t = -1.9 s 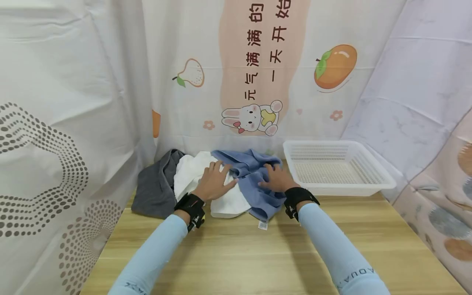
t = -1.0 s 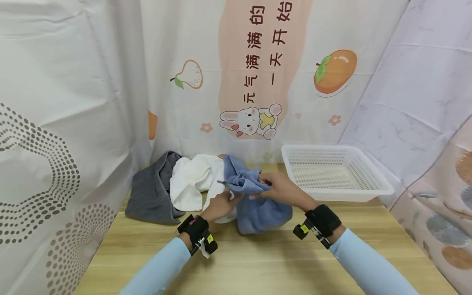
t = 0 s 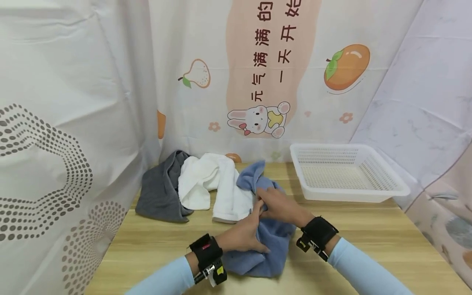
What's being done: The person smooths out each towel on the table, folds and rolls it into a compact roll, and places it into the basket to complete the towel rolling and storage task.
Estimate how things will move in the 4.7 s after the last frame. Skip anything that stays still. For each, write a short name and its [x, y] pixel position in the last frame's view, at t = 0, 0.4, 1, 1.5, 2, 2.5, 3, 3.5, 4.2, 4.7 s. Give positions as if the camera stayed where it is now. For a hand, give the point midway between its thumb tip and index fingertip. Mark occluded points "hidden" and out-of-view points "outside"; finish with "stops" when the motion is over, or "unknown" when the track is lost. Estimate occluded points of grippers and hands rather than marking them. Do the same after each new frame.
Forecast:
blue towel: [265, 229] [251, 225] [250, 222] [274, 240] [268, 241] [288, 248] [266, 240] [275, 231] [260, 226] [267, 242]
left hand: [272, 224] [234, 228] [190, 227] [255, 224] [242, 232] [267, 261] [230, 240] [165, 206] [165, 188] [175, 228]
right hand: [261, 213] [289, 218] [315, 202] [299, 198] [329, 216] [320, 199] [347, 210] [387, 219] [378, 200] unknown

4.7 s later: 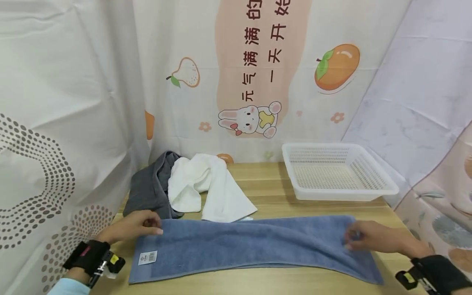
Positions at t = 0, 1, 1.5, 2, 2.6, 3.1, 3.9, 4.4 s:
blue towel: [257, 243] [254, 237] [252, 240] [264, 241] [285, 237] [273, 241] [257, 233] [253, 245]
left hand: [163, 231] [156, 217] [151, 221] [186, 204] [236, 213] [223, 233] [216, 241] [204, 239]

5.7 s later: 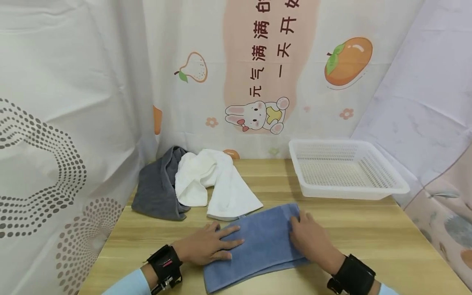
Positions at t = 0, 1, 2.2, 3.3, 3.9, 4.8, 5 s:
blue towel: [260, 244] [268, 228] [266, 222] [266, 219] [266, 218] stops
left hand: [241, 253] [272, 274] [257, 264] [257, 256] [257, 260] [257, 242] [259, 244]
right hand: [298, 228] [258, 194] [292, 272] [289, 256] [289, 259] [292, 249] [290, 252]

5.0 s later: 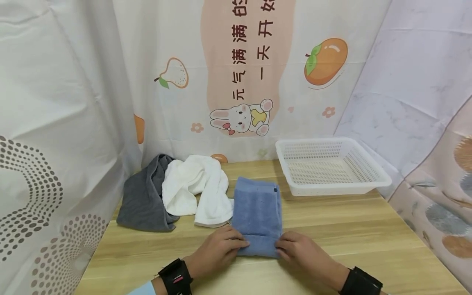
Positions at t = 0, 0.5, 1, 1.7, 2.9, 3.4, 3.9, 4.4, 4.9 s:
blue towel: [257, 218] [257, 217] [257, 224] [257, 222] [256, 227] [259, 225] [259, 223] [257, 237] [256, 238]
right hand: [281, 254] [282, 252] [282, 244] [274, 249] [278, 254] [278, 250] [279, 245] [277, 241] [276, 247]

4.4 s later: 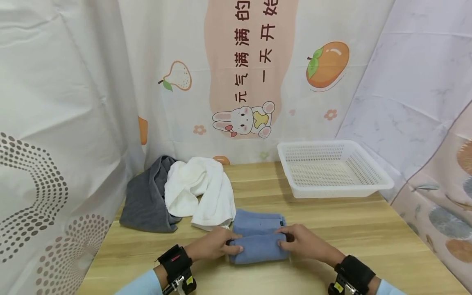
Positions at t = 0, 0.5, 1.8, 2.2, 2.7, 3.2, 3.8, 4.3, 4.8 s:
left hand: [249, 248] [248, 245] [251, 247] [257, 243] [256, 252] [253, 250] [248, 254] [254, 248] [255, 246]
right hand: [279, 243] [278, 249] [281, 245] [283, 251] [282, 248] [281, 243] [276, 250] [276, 250] [269, 245]

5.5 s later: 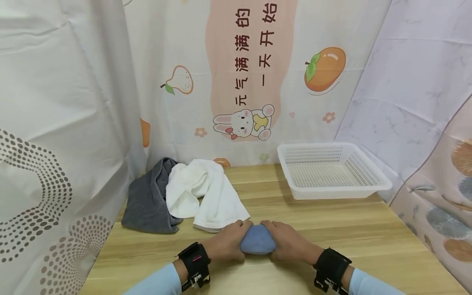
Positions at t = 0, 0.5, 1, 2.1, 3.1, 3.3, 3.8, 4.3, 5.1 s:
blue towel: [258, 239] [265, 227] [294, 184] [300, 168] [302, 160] [303, 159] [303, 159] [304, 160] [302, 163]
left hand: [254, 245] [255, 228] [284, 200] [300, 194] [306, 192] stops
right hand: [271, 242] [282, 229] [309, 192] [318, 176] [319, 168] [320, 168] [319, 169] [319, 172] [317, 175]

